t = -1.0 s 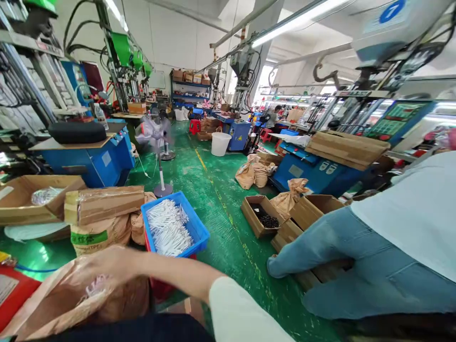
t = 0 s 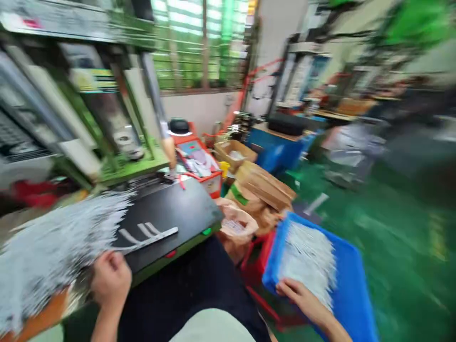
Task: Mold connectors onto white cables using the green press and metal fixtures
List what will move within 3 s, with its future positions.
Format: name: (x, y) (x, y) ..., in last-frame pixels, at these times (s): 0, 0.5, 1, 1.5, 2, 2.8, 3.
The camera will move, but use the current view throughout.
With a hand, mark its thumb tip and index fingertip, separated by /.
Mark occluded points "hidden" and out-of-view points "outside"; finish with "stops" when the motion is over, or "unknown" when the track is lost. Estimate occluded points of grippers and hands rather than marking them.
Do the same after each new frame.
metal fixture bar with four white cables: (146, 241) (149, 240) (153, 238) (155, 233) stops
left hand: (132, 244)/(126, 241) (114, 253)/(117, 247) (116, 252)/(123, 248) (133, 198)/(136, 194) (135, 167)/(133, 164) (147, 211)/(148, 214) unknown
right hand: (275, 284)/(275, 293) (172, 232)/(166, 226) (173, 226)/(168, 227) (164, 182)/(161, 180) (146, 161)/(146, 160) (190, 187)/(196, 178) (225, 197)/(228, 191)

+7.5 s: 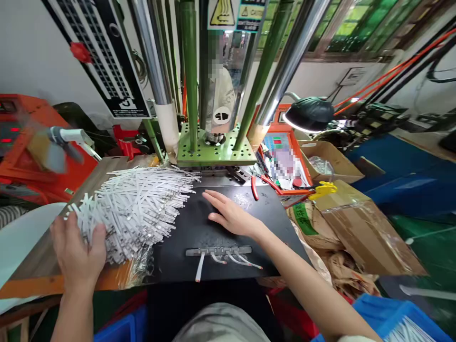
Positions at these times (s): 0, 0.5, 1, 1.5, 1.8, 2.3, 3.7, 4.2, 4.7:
slotted metal fixture bar: hidden hidden hidden hidden hidden hidden hidden (212, 168) (219, 223)
white molded plastic runner: hidden hidden hidden hidden hidden hidden hidden (217, 164) (230, 215)
left hand: (105, 221)/(75, 204) (216, 213)/(223, 204) (213, 208)/(214, 204) (183, 252)/(189, 243) (178, 249)/(183, 239) (176, 251)/(180, 241) (204, 155)/(201, 148) unknown
right hand: (208, 215)/(201, 194) (216, 238)/(210, 194) (208, 219)/(195, 190) (266, 239)/(261, 230) (276, 238)/(274, 223) (274, 237)/(268, 226) unknown

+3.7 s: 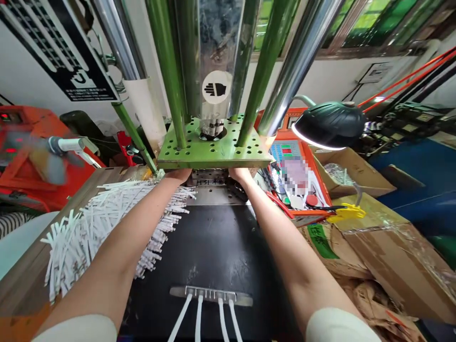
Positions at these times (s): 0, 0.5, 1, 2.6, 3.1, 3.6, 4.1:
slotted metal fixture bar: hidden (209, 184) (213, 254) (229, 270) stops
metal fixture bar with four white cables: (211, 295) (211, 295) (211, 295) hidden (210, 174) (210, 172) (206, 168)
white molded plastic runner: hidden (214, 181) (224, 248) hidden hidden hidden hidden

